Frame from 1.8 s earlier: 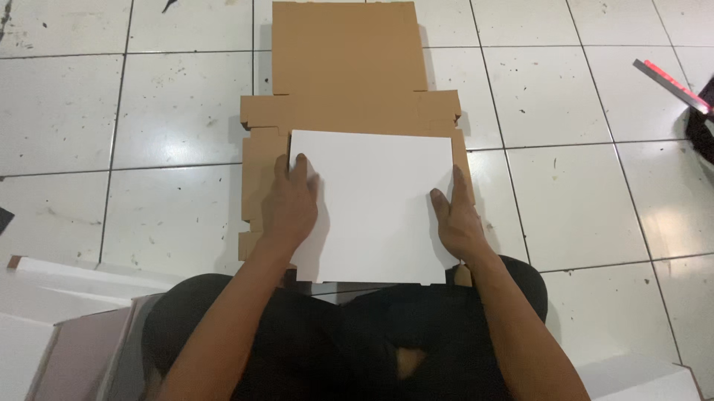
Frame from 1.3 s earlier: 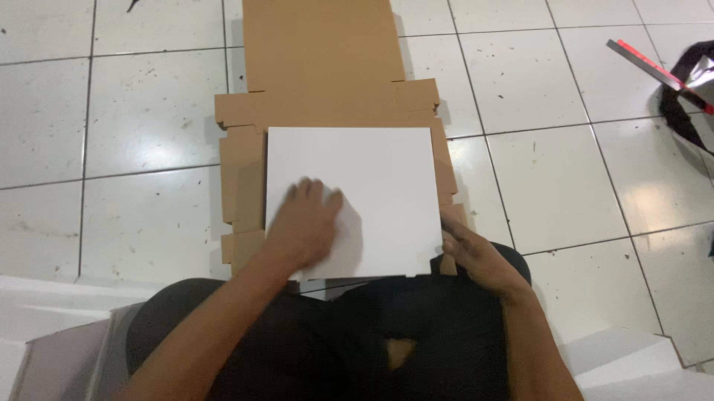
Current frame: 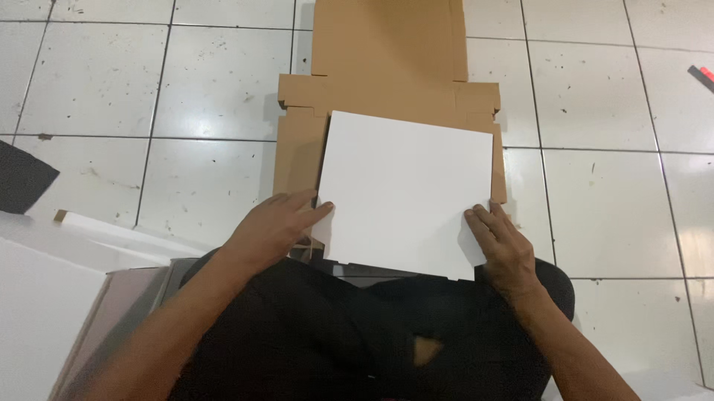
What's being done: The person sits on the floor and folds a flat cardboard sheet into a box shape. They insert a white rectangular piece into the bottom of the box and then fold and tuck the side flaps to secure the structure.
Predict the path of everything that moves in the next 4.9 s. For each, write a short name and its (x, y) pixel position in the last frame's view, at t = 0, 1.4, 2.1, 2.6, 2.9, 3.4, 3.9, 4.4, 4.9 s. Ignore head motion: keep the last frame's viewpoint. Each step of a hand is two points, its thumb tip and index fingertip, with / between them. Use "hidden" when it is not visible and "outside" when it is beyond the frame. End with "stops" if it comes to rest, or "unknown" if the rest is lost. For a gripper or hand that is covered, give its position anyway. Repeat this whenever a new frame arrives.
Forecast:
white cardboard box: (405, 195) (408, 197) (412, 194) (408, 192) (408, 177) (409, 172) (409, 172) (410, 175) (411, 178)
left hand: (300, 234)/(332, 206) (349, 233)/(330, 174) (359, 157)/(331, 133) (381, 240)/(363, 170) (353, 205)/(375, 177) (351, 202)/(375, 182) (347, 208)/(368, 184) (360, 238)/(361, 179) (349, 231)/(368, 182)
right hand: (482, 229)/(467, 214) (500, 257)/(479, 212) (472, 172)/(495, 152) (430, 239)/(468, 174) (441, 227)/(455, 179) (441, 224)/(453, 186) (454, 227)/(454, 195) (451, 229)/(470, 196) (463, 240)/(468, 243)

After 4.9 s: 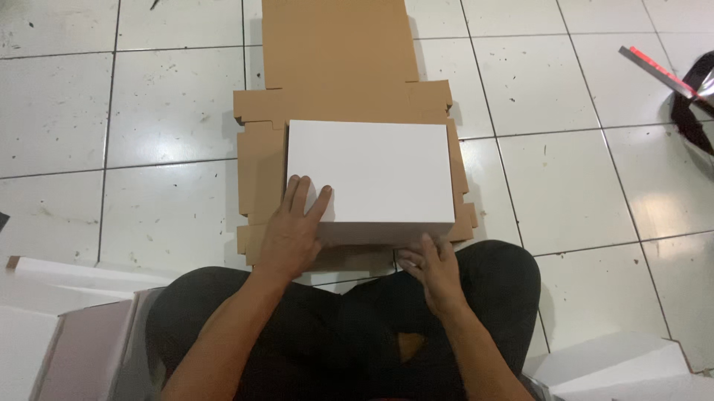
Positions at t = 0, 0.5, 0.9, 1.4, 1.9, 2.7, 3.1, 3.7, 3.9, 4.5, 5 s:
white cardboard box: (370, 180) (370, 179) (370, 179) (368, 178) (366, 181) (367, 183) (366, 183) (367, 187) (369, 186) (367, 188) (369, 195)
left hand: (317, 240)/(328, 190) (316, 237)/(330, 191) (328, 241)/(329, 191) (308, 206)/(277, 216) (310, 216)/(278, 226) (341, 238)/(352, 203) (342, 229)/(350, 204) (343, 226)/(350, 204) (347, 242)/(353, 204) (340, 263)/(346, 203) (351, 258)/(364, 208)
right hand: (426, 234)/(433, 236) (422, 216)/(425, 228) (422, 215)/(423, 225) (421, 215)/(422, 224) (408, 236)/(423, 224) (413, 240)/(413, 238) (417, 244)/(411, 231) (415, 240)/(405, 219) (418, 237)/(407, 222) (415, 252)/(410, 232) (396, 247)/(383, 235)

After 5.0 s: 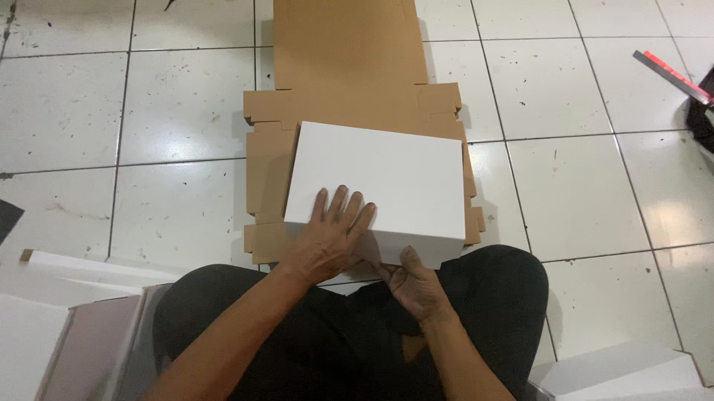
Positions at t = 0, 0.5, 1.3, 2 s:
left hand: (358, 255)/(372, 205) (355, 233)/(372, 210) (320, 251)/(339, 212) (328, 244)/(341, 213)
right hand: (403, 245)/(390, 234) (406, 247)/(397, 223) (413, 247)/(404, 240) (430, 245)/(427, 230)

